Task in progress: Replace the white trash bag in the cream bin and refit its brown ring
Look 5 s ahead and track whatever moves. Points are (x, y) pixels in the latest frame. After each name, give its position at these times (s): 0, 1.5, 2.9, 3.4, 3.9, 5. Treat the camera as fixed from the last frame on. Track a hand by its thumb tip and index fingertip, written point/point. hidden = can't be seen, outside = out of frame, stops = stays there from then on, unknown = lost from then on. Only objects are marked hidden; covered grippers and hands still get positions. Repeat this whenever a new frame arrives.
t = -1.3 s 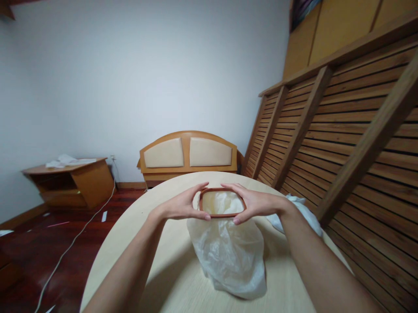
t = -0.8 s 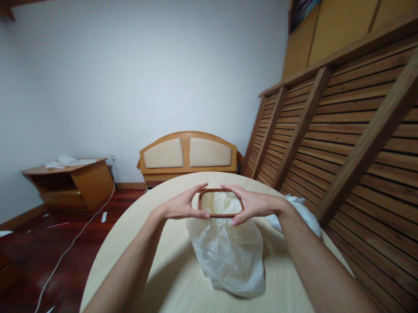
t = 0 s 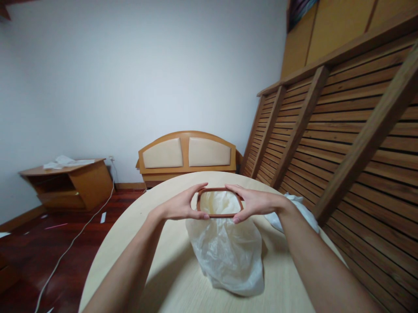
brown bin ring: (220, 203) (220, 204) (216, 210) (217, 204) (217, 202) (209, 221)
cream plastic bin: (222, 239) (223, 240) (221, 240) (219, 232) (217, 232) (209, 233)
empty white trash bag: (227, 250) (229, 250) (227, 254) (222, 242) (218, 244) (209, 259)
left hand: (209, 219)/(208, 183) (209, 223)/(209, 191) (207, 220)/(207, 201) (209, 218)/(210, 209) (203, 218)/(210, 210) (202, 249)/(196, 234)
right hand: (233, 226)/(222, 185) (225, 226)/(214, 191) (233, 218)/(223, 195) (238, 212)/(234, 195) (230, 219)/(224, 208) (229, 245)/(221, 239)

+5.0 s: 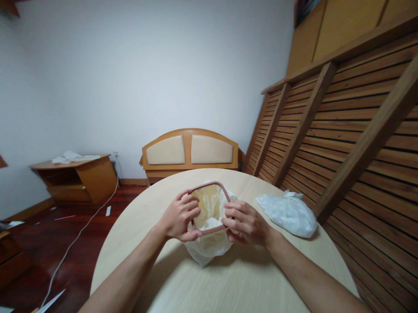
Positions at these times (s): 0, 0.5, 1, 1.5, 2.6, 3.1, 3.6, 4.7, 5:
brown bin ring: (210, 208) (217, 189) (216, 185) (220, 173) (253, 166) stops
cream plastic bin: (210, 219) (217, 211) (215, 207) (217, 189) (248, 180) (252, 177) stops
empty white trash bag: (209, 238) (217, 220) (215, 216) (215, 196) (245, 183) (249, 176) stops
left hand: (203, 232)/(198, 221) (208, 218)/(203, 190) (210, 218)/(201, 194) (206, 217)/(200, 200) (207, 220)/(205, 211) (212, 223)/(210, 209) (211, 225)/(212, 211) (203, 202)/(204, 193) (203, 205)/(204, 196)
right hand: (227, 231)/(220, 224) (230, 205)/(224, 194) (223, 208)/(217, 191) (225, 181)/(220, 177) (260, 171)/(256, 167) (234, 191)/(230, 184) (219, 219)/(217, 207) (217, 204)/(216, 193) (220, 209)/(218, 196)

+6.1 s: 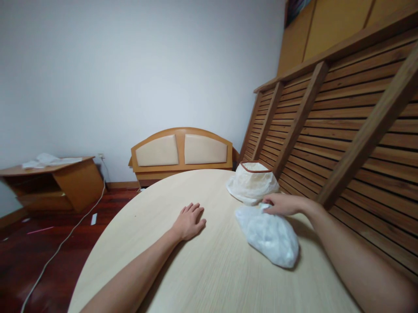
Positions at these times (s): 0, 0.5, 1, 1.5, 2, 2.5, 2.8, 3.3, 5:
brown bin ring: (256, 168) (256, 168) (256, 168) (256, 168) (256, 168) (256, 168) (256, 168) (257, 168) (221, 197)
cream plastic bin: (253, 183) (253, 183) (253, 183) (253, 183) (253, 183) (253, 183) (253, 183) (256, 187) (227, 220)
empty white trash bag: (252, 185) (252, 185) (252, 185) (252, 185) (252, 185) (252, 185) (252, 185) (256, 188) (236, 226)
filled white trash bag: (269, 235) (222, 238) (230, 248) (227, 233) (227, 235) (230, 240) (232, 247) (234, 275) (234, 275)
left hand: (204, 220)/(204, 210) (221, 195)/(220, 196) (230, 204)/(230, 203) (227, 192)/(223, 191) (231, 186)/(225, 186) (229, 187)/(221, 182) (235, 211)/(226, 188) (237, 216)/(235, 206) (226, 220)/(211, 176)
right hand: (265, 214)/(266, 211) (222, 206)/(227, 202) (224, 208)/(237, 203) (234, 205)/(224, 186) (238, 194)/(233, 193) (238, 168)/(243, 154) (232, 195)/(224, 176) (254, 178)/(253, 170) unknown

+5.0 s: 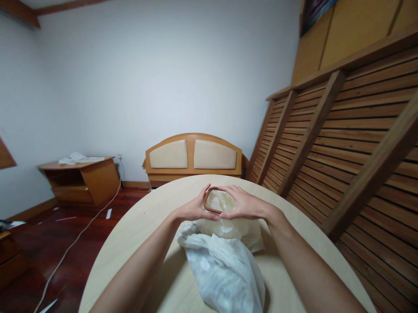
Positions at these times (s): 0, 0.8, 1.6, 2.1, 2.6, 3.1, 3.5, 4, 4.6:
brown bin ring: (220, 201) (223, 195) (236, 179) (263, 200) (266, 206) (279, 210) stops
cream plastic bin: (223, 223) (224, 220) (226, 214) (222, 206) (215, 199) (219, 199) (220, 197) (226, 199) (240, 214)
empty white trash bag: (229, 227) (228, 225) (231, 220) (224, 211) (217, 202) (218, 202) (221, 194) (221, 184) (226, 178)
left hand: (219, 220)/(211, 181) (223, 217)/(220, 182) (220, 212)/(215, 186) (211, 194)/(208, 192) (206, 192)/(205, 190) (208, 192)/(208, 190) (211, 195)/(214, 189) (217, 197)/(215, 181) (211, 190)/(214, 189)

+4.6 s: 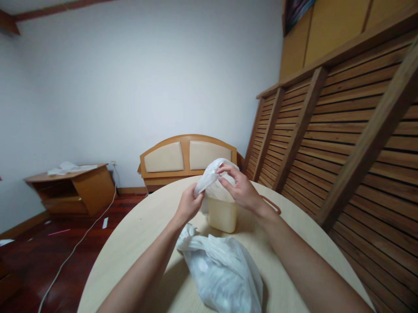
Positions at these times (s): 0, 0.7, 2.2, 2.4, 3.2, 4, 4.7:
empty white trash bag: (216, 178) (214, 186) (224, 188) (226, 176) (224, 172) hidden (207, 174)
left hand: (204, 191)/(207, 190) (196, 197)/(195, 201) (201, 192)/(200, 184) (189, 185)/(186, 173) (185, 173)/(188, 172) (214, 192)/(201, 162) (172, 166)/(178, 173)
right hand: (220, 178)/(217, 173) (237, 187)/(235, 186) (248, 174)/(240, 167) (273, 165)/(260, 154) (257, 161)/(252, 159) (227, 181)/(221, 159) (224, 187)/(214, 178)

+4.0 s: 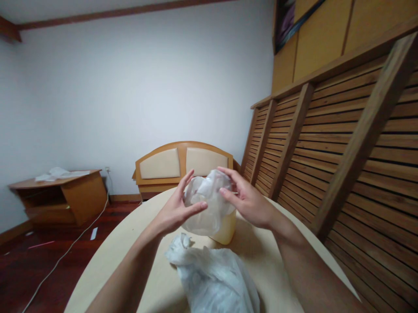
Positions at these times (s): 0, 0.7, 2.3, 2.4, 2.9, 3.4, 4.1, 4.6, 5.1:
empty white trash bag: hidden (194, 194) (155, 222) (147, 215) stops
filled white trash bag: (216, 279) (216, 279) (212, 267) (211, 263) (218, 237) (214, 220) (232, 230) (232, 246) (230, 253)
left hand: (208, 202)/(196, 172) (167, 176)/(172, 182) (170, 208)/(165, 188) (175, 204)/(169, 190) (190, 200)/(197, 199) (176, 177)/(173, 168) (207, 196)/(200, 195) (209, 210)/(204, 197) (160, 174)/(151, 177)
right hand: (221, 191)/(215, 169) (218, 197)/(208, 188) (217, 271)/(203, 246) (213, 259)/(203, 243) (211, 212)/(214, 207) (234, 180)/(234, 171) (242, 201)/(237, 192) (248, 244)/(233, 233) (281, 175)/(279, 168)

